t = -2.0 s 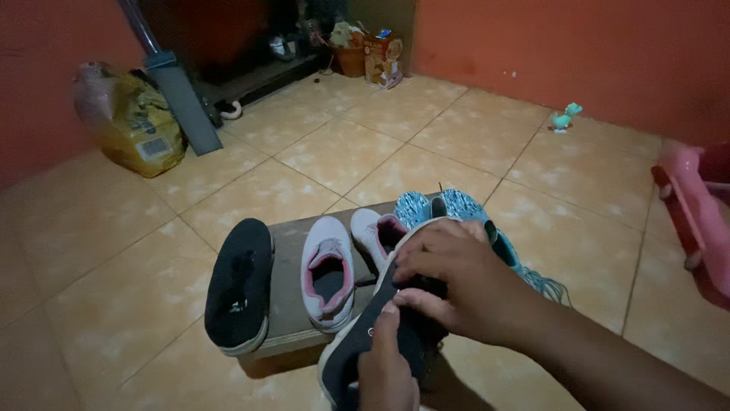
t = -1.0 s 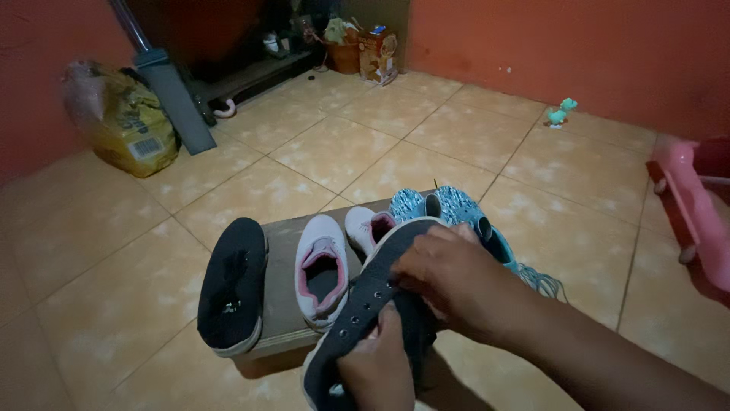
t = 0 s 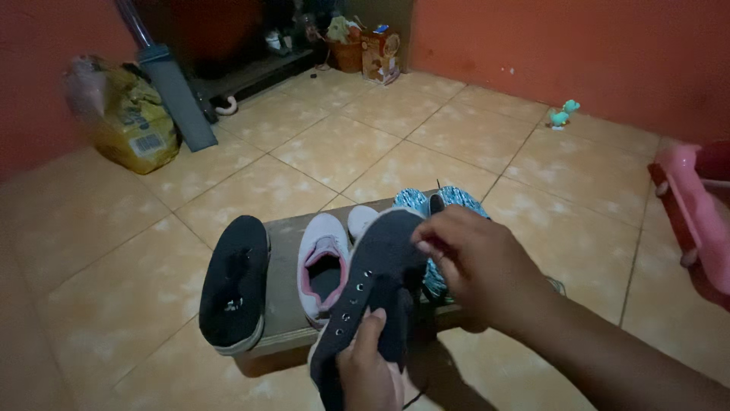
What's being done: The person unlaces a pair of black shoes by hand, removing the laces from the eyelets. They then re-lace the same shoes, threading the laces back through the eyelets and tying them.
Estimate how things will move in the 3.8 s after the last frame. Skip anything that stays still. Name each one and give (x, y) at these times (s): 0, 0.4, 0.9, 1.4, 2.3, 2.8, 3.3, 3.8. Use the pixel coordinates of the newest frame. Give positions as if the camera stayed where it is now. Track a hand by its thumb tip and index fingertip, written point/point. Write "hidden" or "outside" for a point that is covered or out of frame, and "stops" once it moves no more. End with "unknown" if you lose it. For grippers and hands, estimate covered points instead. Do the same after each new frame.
black sneaker with white sole: (372, 299) (372, 279) (366, 267) (330, 252) (365, 250) (393, 286) (398, 296) (368, 282)
black shoelace: (415, 274) (410, 284) (417, 298) (422, 310) (412, 278) (432, 246) (448, 275) (403, 289)
left hand: (380, 313)/(374, 293) (383, 303)/(363, 262) (374, 273)/(368, 245) (333, 255)/(322, 228) (379, 268)/(373, 244) (403, 298)/(384, 295) (402, 308)/(390, 276) (390, 290)/(362, 255)
right hand: (426, 251)/(424, 243) (422, 285)/(431, 272) (420, 307)/(428, 299) (444, 340)/(456, 336) (410, 277)/(420, 264) (435, 228)/(432, 191) (457, 218)/(467, 211) (406, 308)/(420, 301)

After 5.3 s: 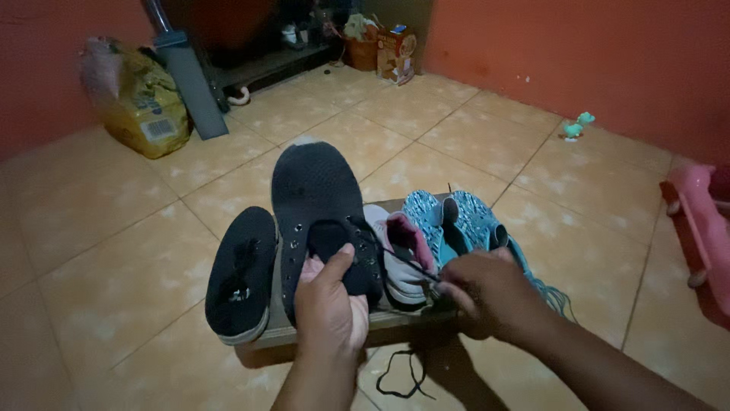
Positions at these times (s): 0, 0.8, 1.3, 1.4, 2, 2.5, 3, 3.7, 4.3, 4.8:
black sneaker with white sole: (324, 234) (346, 239) (313, 228) (313, 228) (351, 236) (339, 244) (350, 248) (348, 259) (333, 263) (313, 265)
black shoelace: (427, 277) (404, 365) (413, 310) (416, 313) (406, 362) (409, 362) (405, 360) (410, 350) (417, 349) (421, 351)
left hand: (348, 245)/(323, 213) (367, 249)/(343, 222) (335, 238)/(314, 211) (334, 239)/(314, 214) (370, 250)/(365, 231) (354, 255)/(346, 233) (364, 263)/(359, 243) (371, 267)/(363, 250) (350, 273)/(338, 255) (293, 226)/(300, 217)
right hand: (444, 294)/(443, 285) (397, 275)/(404, 269) (421, 319)/(439, 312) (427, 327)/(437, 321) (386, 273)/(400, 260) (389, 300)/(410, 293) (389, 285)/(379, 236) (390, 279)/(396, 270) (414, 251)/(415, 252) (425, 258)/(419, 259)

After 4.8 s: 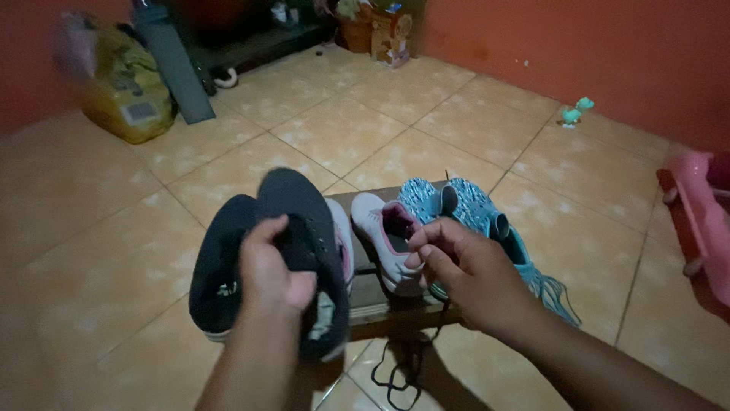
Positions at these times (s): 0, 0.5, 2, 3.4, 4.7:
black sneaker with white sole: (305, 258) (273, 248) (267, 264) stops
black shoelace: (420, 348) (410, 346) (424, 236) (411, 247) (482, 210)
left hand: (282, 216)/(290, 207) (264, 200)/(269, 201) (249, 194)/(256, 196) (367, 239)/(369, 237) (273, 206)/(273, 211)
right hand: (425, 250)/(417, 251) (413, 255)/(407, 257) (456, 221)/(454, 231) (438, 228)/(442, 229) (607, 121)/(583, 128)

